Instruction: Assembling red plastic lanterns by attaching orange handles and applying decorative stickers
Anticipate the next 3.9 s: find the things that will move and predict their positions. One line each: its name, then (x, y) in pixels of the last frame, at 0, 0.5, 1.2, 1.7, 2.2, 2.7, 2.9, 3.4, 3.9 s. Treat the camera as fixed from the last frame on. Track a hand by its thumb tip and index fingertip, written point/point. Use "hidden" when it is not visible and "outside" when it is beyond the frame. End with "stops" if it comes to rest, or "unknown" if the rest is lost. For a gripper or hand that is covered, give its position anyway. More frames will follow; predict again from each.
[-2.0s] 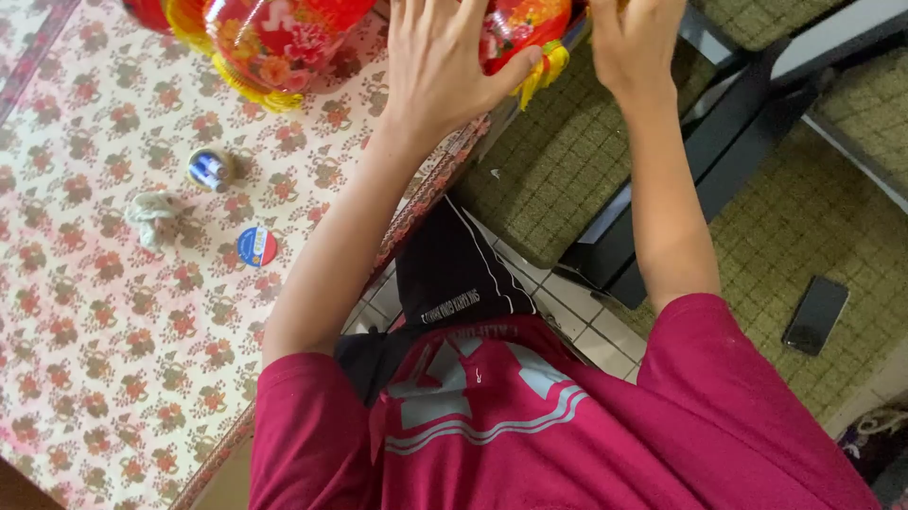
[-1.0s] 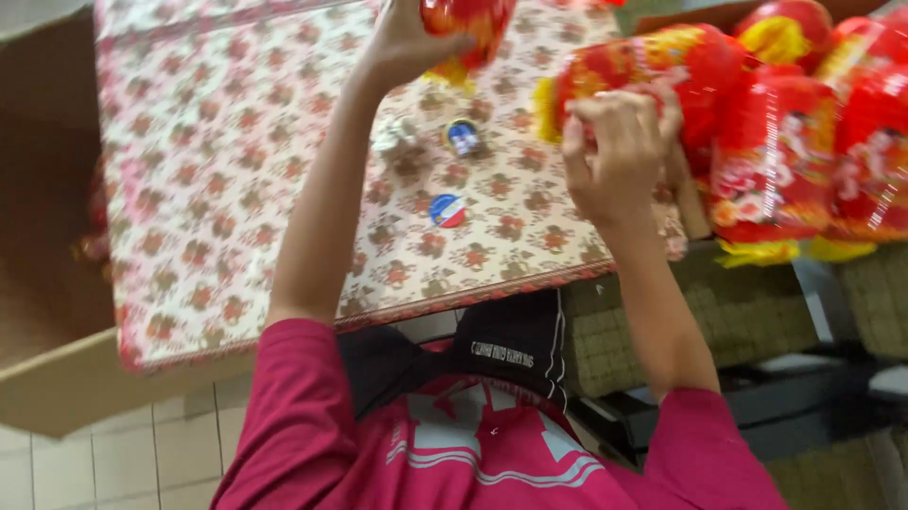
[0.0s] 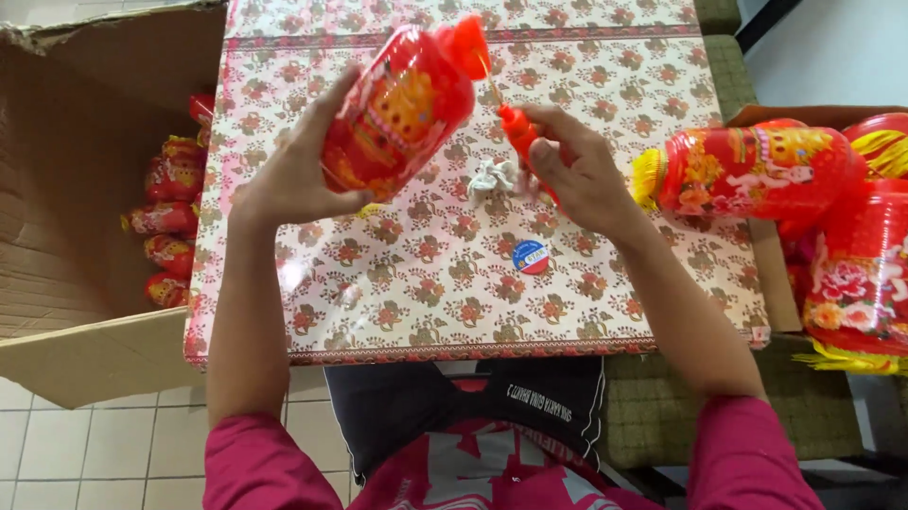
red plastic lantern with yellow tassel: (397, 113) (392, 118) (358, 140) stops
orange tube handle: (533, 150) (527, 150) (480, 171) (460, 185) (466, 192) (478, 199) (476, 195) (472, 196) (482, 202)
small orange handle cap: (509, 116) (494, 134) (433, 156) (434, 178) (439, 187) (431, 182) (429, 179) (430, 182) (409, 173)
orange oval piece on lantern wire: (470, 45) (467, 70) (430, 128) stops
left hand: (373, 194)/(354, 73) (369, 184)/(375, 90) (447, 177)/(448, 170) (434, 174)/(446, 169) (448, 186)/(449, 173) (453, 182)/(455, 175) (449, 185)/(452, 168) (455, 187)/(451, 169) (428, 172)/(430, 173)
right hand: (536, 146)/(513, 118) (519, 161)/(519, 150) (485, 176)/(480, 159) (463, 201)/(466, 176) (474, 203)/(478, 198) (474, 208)/(472, 186) (478, 212)/(475, 179) (476, 212)/(475, 191) (482, 208)/(499, 195)

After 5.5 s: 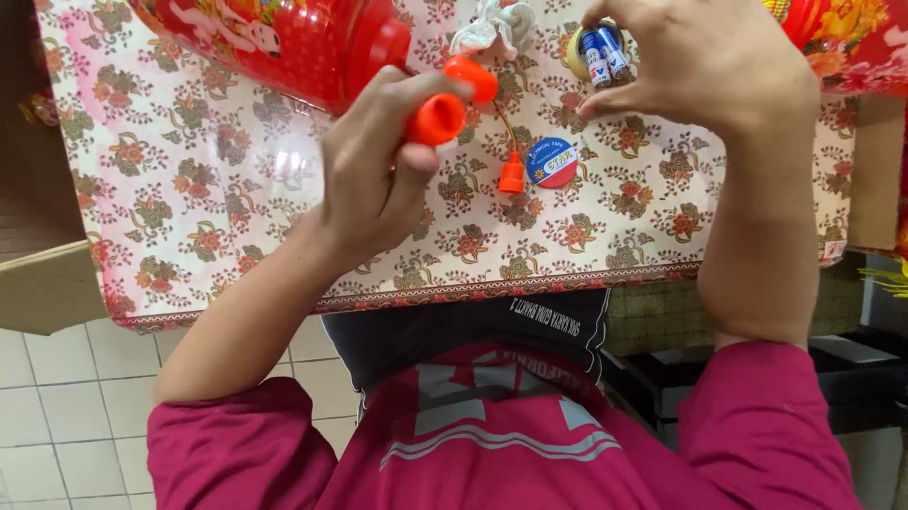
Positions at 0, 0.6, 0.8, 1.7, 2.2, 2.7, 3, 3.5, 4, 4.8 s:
orange tube handle: (433, 120) (462, 107) (467, 99) (445, 116) (470, 108) (449, 115) (365, 127) (447, 134) (439, 113) (452, 113)
small orange handle cap: (512, 174) (512, 174) (512, 174) (512, 174) (512, 174) (512, 174) (512, 174) (487, 118) (484, 106) (495, 113)
blue and white battery: (613, 52) (583, 3) (529, 73) hidden hidden hidden hidden hidden hidden hidden
blue and white battery: (594, 58) (594, 58) (594, 58) (594, 58) (577, 53) (476, 109) hidden hidden hidden hidden
left hand: (433, 152)/(461, 94) (479, 124)/(477, 68) (485, 120)/(482, 58) (460, 127)/(464, 98) (484, 129)/(485, 70) (463, 132)/(469, 95) (400, 112)/(392, 155) (469, 151)/(445, 132) (461, 135)/(446, 107) (462, 144)/(463, 90)
right hand: (583, 121)/(597, 19) (607, 2)/(624, 2) (551, 86)/(552, 50) (575, 119)/(612, 40) (605, 52)/(608, 37) (506, 149)/(474, 80) (521, 186)/(476, 130) (497, 136)/(493, 109) (487, 119)/(478, 94) (479, 136)/(474, 104)

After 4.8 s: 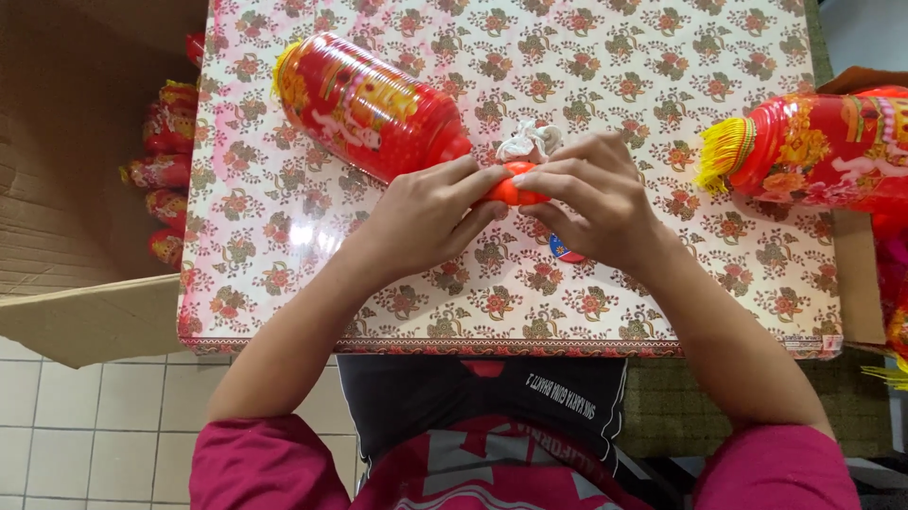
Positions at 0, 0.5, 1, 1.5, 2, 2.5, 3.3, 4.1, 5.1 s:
left hand: (506, 211)/(509, 175) (505, 212)/(512, 180) (496, 205)/(494, 223) (512, 214)/(515, 176) (500, 195)/(497, 179) (501, 202)/(488, 177) (493, 189)/(485, 195) (515, 212)/(491, 176) (507, 197)/(495, 176)
right hand: (517, 208)/(516, 185) (517, 207)/(518, 184) (517, 208)/(507, 209) (517, 212)/(519, 188) (527, 205)/(530, 179) (533, 191)/(534, 168) (521, 196)/(524, 186) (529, 211)/(539, 180) (528, 195)/(531, 168)

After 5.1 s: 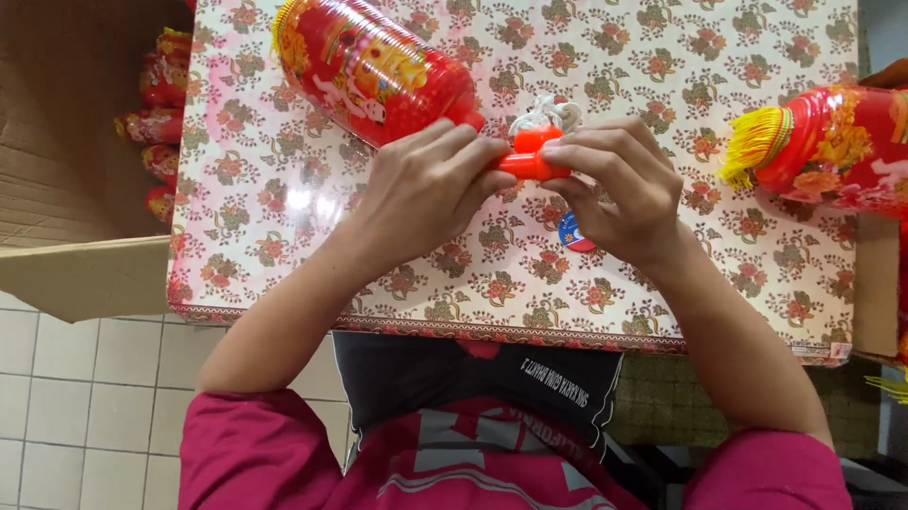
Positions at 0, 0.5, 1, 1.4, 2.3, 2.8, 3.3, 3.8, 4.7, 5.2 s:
orange tube handle: (508, 166) (503, 159) (507, 169) (506, 179) (494, 179) (495, 179) (494, 180) (504, 185) (508, 189) (511, 192)
small orange handle cap: (549, 167) (550, 159) (557, 167) (557, 171) (548, 169) (544, 172) (542, 175) (552, 183) (551, 186) (544, 191)
left hand: (515, 178)/(504, 154) (515, 180)/(498, 135) (516, 183)/(522, 147) (520, 184)/(523, 186) (528, 185)/(501, 187) (523, 185)/(491, 187) (525, 187)/(483, 186) (518, 192)/(505, 178) (530, 216)/(521, 169) (511, 198)/(518, 171)
right hand: (538, 177)/(544, 148) (543, 166)/(544, 151) (550, 181)/(557, 145) (548, 184)/(559, 157) (539, 183)/(546, 160) (537, 189)/(540, 167) (535, 186)/(538, 171) (531, 193)/(534, 152) (528, 205)/(538, 163) (523, 211)/(533, 169)

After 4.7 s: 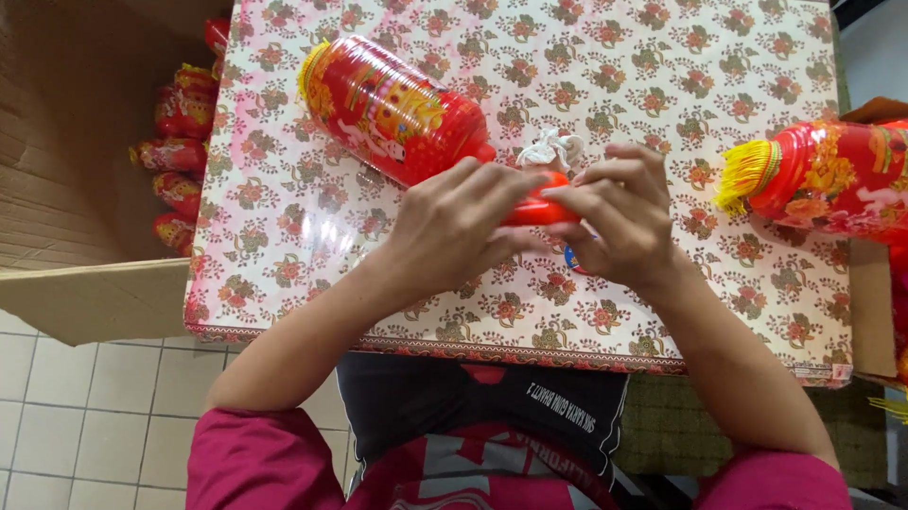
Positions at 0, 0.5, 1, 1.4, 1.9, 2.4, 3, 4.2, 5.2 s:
orange tube handle: (522, 214) (526, 216) (534, 211) (529, 209) (527, 219) (506, 233) (494, 230) (508, 178) (480, 174)
small orange handle cap: (563, 211) (558, 216) (564, 212) (567, 208) (561, 210) (542, 228) (565, 195) (590, 248) (590, 248)
blue and white battery: hidden hidden hidden hidden hidden hidden (533, 217) (667, 147) (657, 169)
left hand: (543, 239)/(534, 196) (525, 223)/(532, 198) (535, 218)/(540, 197) (542, 223)/(543, 189) (531, 205)/(537, 214) (532, 235)/(538, 228) (518, 202)/(524, 220) (531, 180)/(529, 181) (535, 179)/(550, 184)
right hand: (541, 229)/(549, 190) (537, 234)/(546, 196) (543, 226)/(548, 192) (550, 226)/(556, 190) (553, 220)/(540, 211) (540, 237)/(533, 220) (553, 206)/(557, 190) (667, 142)/(670, 140) (564, 189)/(531, 218)

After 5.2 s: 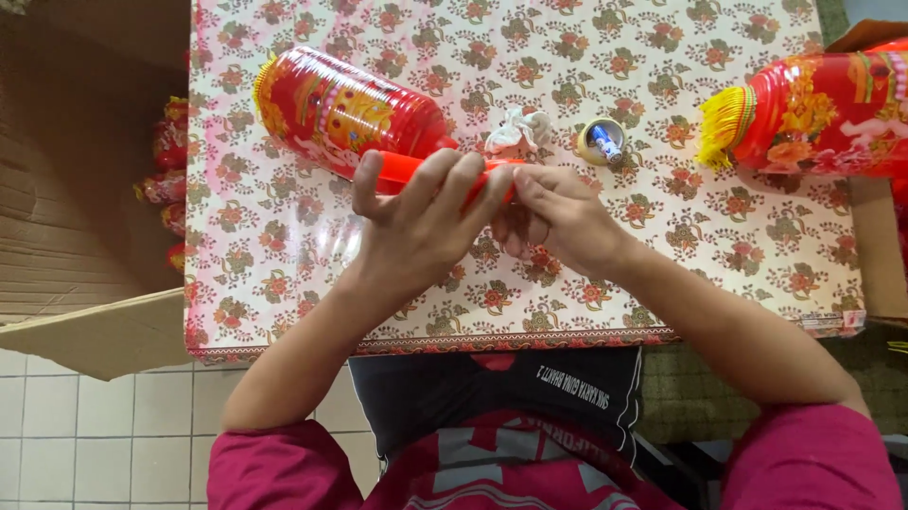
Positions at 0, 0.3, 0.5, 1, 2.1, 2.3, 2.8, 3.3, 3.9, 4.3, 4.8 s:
orange tube handle: (426, 173) (412, 166) (427, 148) (457, 165) (479, 195) (480, 200) (468, 216) (437, 247) (461, 235) (463, 238) (465, 212)
small orange handle cap: (553, 231) (553, 231) (553, 231) (553, 231) (519, 191) (513, 197) (500, 207) (495, 226) (497, 220) (490, 226) (506, 203)
blue and white battery: hidden (512, 154) (615, 75) (606, 134) hidden hidden hidden (609, 138) stops
left hand: (483, 169)/(498, 172) (472, 151)/(471, 146) (422, 164)/(429, 131) (463, 170)/(465, 136) (496, 211)/(488, 180) (492, 218)/(488, 187) (494, 218)/(494, 211) (480, 216)/(481, 253) (482, 218)/(483, 246) (479, 224)/(468, 248) (496, 232)/(490, 200)
right hand: (517, 175)/(490, 208) (542, 146)/(515, 142) (647, 61)/(638, 82) (602, 161)/(607, 146) (518, 209)/(511, 183) (512, 210)/(507, 185) (508, 216)/(500, 197) (495, 226)/(496, 230) (495, 215)/(492, 221) (487, 224)/(490, 226) (494, 217)/(503, 199)

